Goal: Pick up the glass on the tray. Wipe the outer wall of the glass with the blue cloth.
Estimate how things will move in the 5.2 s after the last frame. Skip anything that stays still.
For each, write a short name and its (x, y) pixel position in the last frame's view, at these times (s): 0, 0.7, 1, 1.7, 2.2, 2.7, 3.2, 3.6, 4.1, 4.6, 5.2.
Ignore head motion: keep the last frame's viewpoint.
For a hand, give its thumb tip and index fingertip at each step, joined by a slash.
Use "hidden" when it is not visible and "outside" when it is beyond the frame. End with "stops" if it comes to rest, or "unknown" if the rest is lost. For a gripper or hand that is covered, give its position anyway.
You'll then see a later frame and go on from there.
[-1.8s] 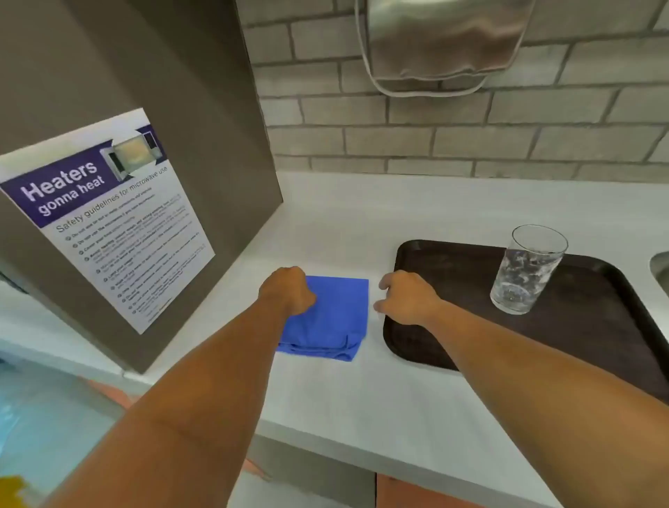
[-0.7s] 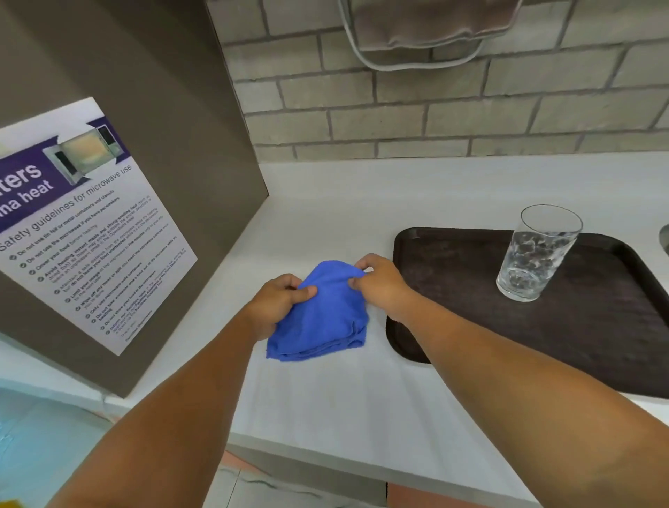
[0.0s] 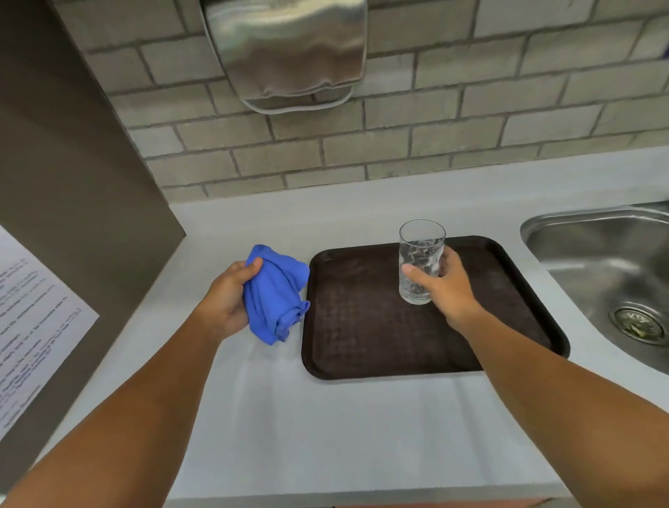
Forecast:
blue cloth: (276, 293) (340, 245) (365, 197) (373, 182) (366, 199) (363, 212) (371, 221) (376, 229) (365, 246) (371, 242) (372, 237)
clear drinking glass: (420, 263) (404, 241) (397, 216) (400, 190) (399, 200) (398, 202) (405, 214) (401, 225) (401, 227) (405, 227) (397, 229)
left hand: (264, 260)/(272, 268) (327, 209)/(335, 212) (362, 166)/(370, 164) (378, 141)/(384, 145) (362, 149)/(371, 182) (354, 159)/(369, 189) (363, 173)/(381, 193) (366, 186)/(369, 198) (351, 196)/(372, 214) (357, 189)/(379, 206) (355, 193)/(368, 209)
right hand: (402, 270)/(429, 247) (398, 221)/(395, 226) (398, 187)/(383, 209) (416, 142)/(378, 172) (419, 151)/(379, 186) (417, 151)/(372, 190) (428, 166)/(378, 203) (418, 180)/(389, 213) (414, 185)/(375, 221) (425, 187)/(377, 224) (396, 196)/(384, 224)

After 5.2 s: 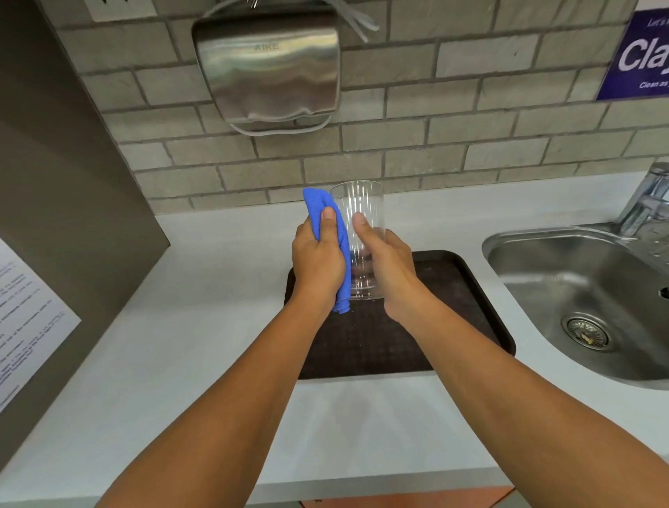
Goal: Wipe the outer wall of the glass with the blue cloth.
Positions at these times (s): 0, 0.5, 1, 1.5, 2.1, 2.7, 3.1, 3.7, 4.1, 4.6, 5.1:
blue cloth: (337, 247) (341, 236) (346, 227) (328, 250) (332, 236) (323, 249) (319, 242) (321, 252) (330, 230) (322, 240) (334, 223)
left hand: (323, 209)/(336, 223) (344, 207)/(348, 210) (349, 204)/(345, 190) (315, 209)/(333, 225) (337, 208)/(340, 213) (310, 202)/(331, 223) (303, 201)/(320, 221) (307, 210)/(326, 231) (322, 194)/(332, 201) (307, 199)/(326, 213) (335, 196)/(339, 194)
right hand: (357, 213)/(351, 237) (362, 208)/(353, 232) (368, 201)/(342, 221) (366, 205)/(351, 235) (352, 214)/(341, 240) (364, 211)/(329, 242) (360, 210)/(348, 237) (359, 198)/(330, 232) (360, 203)/(329, 232) (366, 207)/(349, 235) (356, 209)/(348, 229)

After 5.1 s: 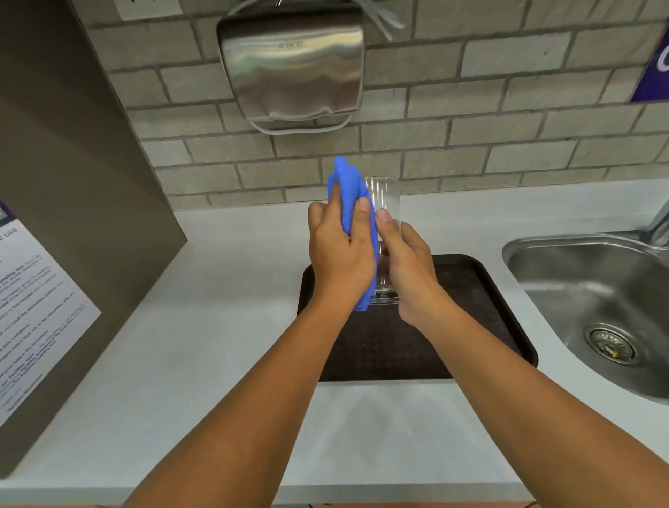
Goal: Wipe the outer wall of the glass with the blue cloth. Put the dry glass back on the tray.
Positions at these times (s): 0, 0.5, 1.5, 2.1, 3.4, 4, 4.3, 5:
blue cloth: (355, 225) (360, 228) (344, 239) (356, 233) (339, 259) (339, 278) (333, 292) (332, 301)
clear drinking glass: (380, 241) (381, 246) (375, 249) (381, 249) (372, 249) (402, 265) (408, 283) (406, 284)
left hand: (359, 198)/(362, 196) (364, 205)/(357, 190) (345, 212)/(351, 216) (364, 211)/(358, 192) (331, 219)/(346, 228) (324, 241)/(341, 255) (314, 260)/(335, 267) (312, 269)/(330, 276)
right hand: (379, 211)/(368, 231) (380, 213)/(358, 239) (364, 221)/(359, 246) (376, 216)/(353, 242) (368, 221)/(348, 245) (395, 256)/(392, 259) (394, 287)/(407, 273) (389, 292)/(407, 272)

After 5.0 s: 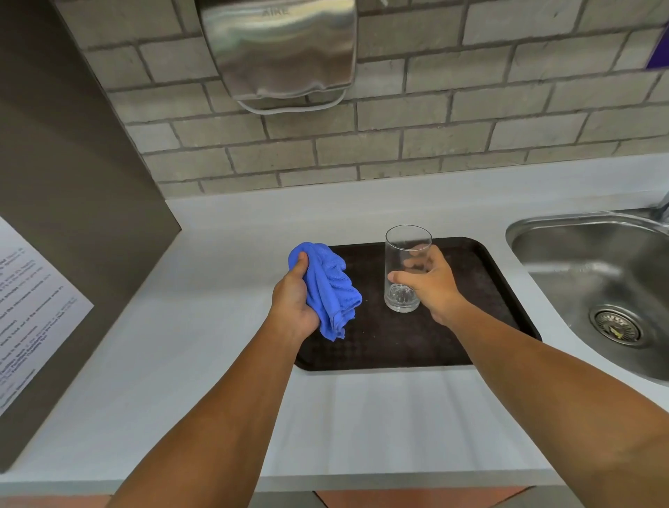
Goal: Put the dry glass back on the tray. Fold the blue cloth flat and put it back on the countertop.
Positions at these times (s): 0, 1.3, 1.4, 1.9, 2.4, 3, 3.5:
blue cloth: (328, 289) (312, 301) (303, 309) (242, 330) (214, 351) (231, 347) (233, 347)
left hand: (307, 256)/(326, 263) (314, 272)/(322, 262) (306, 283)/(319, 267) (224, 336)/(215, 318) (187, 333)/(193, 316) (201, 319)/(199, 299) (230, 325)/(219, 304)
right hand: (388, 278)/(407, 256) (330, 260)/(339, 252) (315, 265)/(310, 269) (272, 327)/(272, 311) (261, 323)/(252, 302) (256, 312)/(253, 299) (239, 338)/(242, 306)

